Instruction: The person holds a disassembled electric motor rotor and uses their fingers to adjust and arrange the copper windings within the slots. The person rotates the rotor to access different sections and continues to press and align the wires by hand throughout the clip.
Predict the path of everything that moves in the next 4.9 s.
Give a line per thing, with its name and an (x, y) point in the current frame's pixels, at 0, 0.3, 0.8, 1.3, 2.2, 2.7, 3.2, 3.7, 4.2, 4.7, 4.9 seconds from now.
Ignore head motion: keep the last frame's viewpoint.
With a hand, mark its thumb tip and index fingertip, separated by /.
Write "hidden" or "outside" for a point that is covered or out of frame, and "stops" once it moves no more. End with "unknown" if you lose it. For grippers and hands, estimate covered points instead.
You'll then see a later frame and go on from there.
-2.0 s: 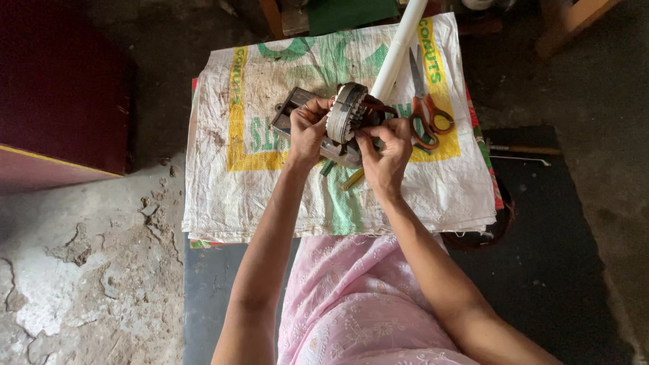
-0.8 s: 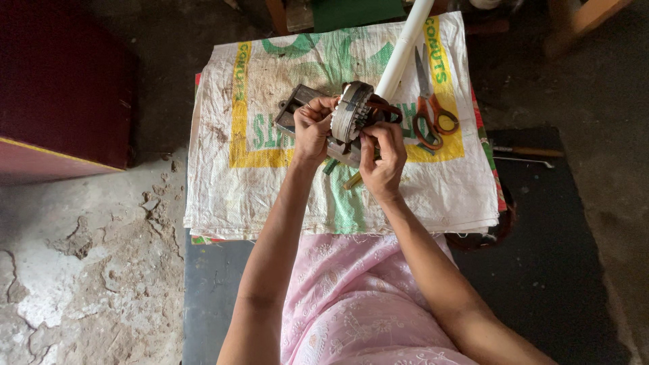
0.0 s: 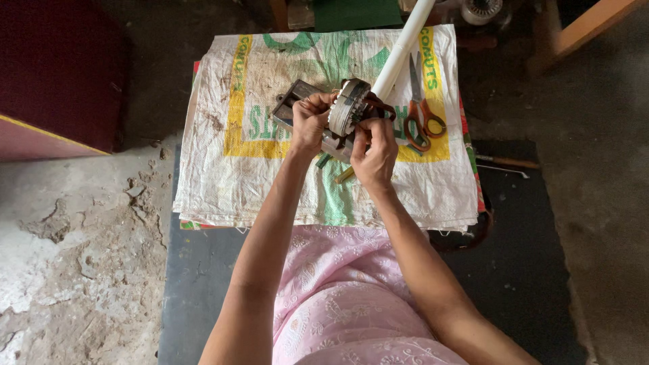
left hand: (338, 109)/(336, 101) (337, 110)/(334, 102) (337, 112)/(336, 105) (331, 120)/(332, 108) (332, 124)/(333, 110) (334, 124)/(334, 111) (336, 121)/(334, 110) stops

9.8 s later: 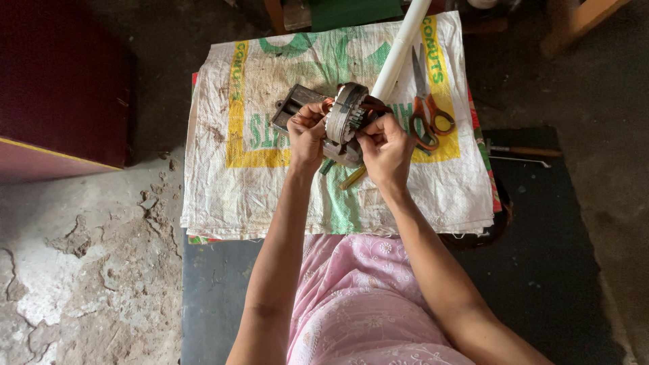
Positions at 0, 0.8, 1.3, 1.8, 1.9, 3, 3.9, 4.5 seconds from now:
right hand: (360, 132)/(367, 131) (361, 133)/(366, 130) (360, 134)/(360, 127) (361, 135)/(351, 123) (361, 134)/(350, 124) (366, 133)/(359, 121) stops

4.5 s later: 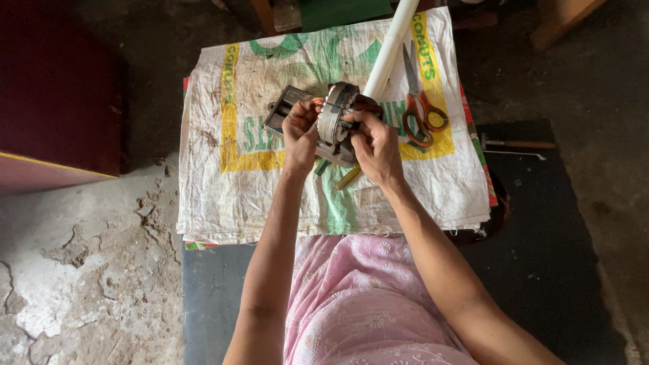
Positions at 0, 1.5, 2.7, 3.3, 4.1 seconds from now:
left hand: (322, 123)/(317, 109) (339, 169)/(299, 115) (349, 142)/(311, 118) stops
right hand: (359, 134)/(347, 121) (356, 133)/(341, 122) (359, 134)/(356, 127) (353, 134)/(350, 130) (383, 137)/(384, 121)

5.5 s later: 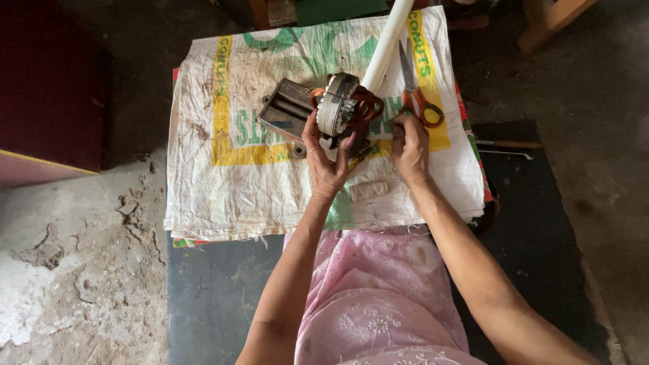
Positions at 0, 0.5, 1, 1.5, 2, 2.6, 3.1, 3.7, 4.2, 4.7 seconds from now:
right hand: (401, 133)/(396, 122) (386, 135)/(383, 123) (389, 130)/(390, 116) (383, 130)/(389, 125) stops

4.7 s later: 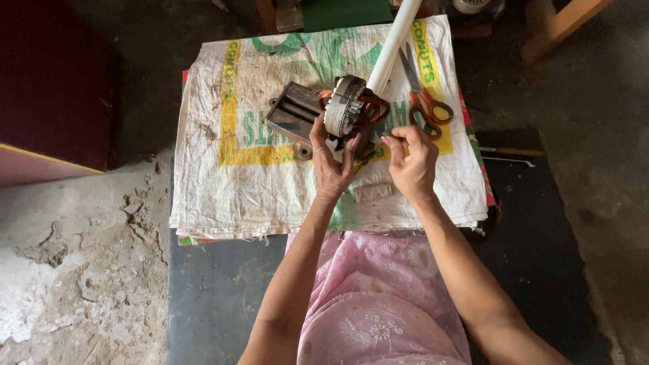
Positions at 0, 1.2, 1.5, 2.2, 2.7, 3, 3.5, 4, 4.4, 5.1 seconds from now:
right hand: (389, 137)/(393, 135) (368, 127)/(365, 125) (370, 125)/(367, 125) (371, 124)/(371, 126) (369, 125)/(367, 123) (368, 125)/(367, 125) (367, 128)/(367, 124) stops

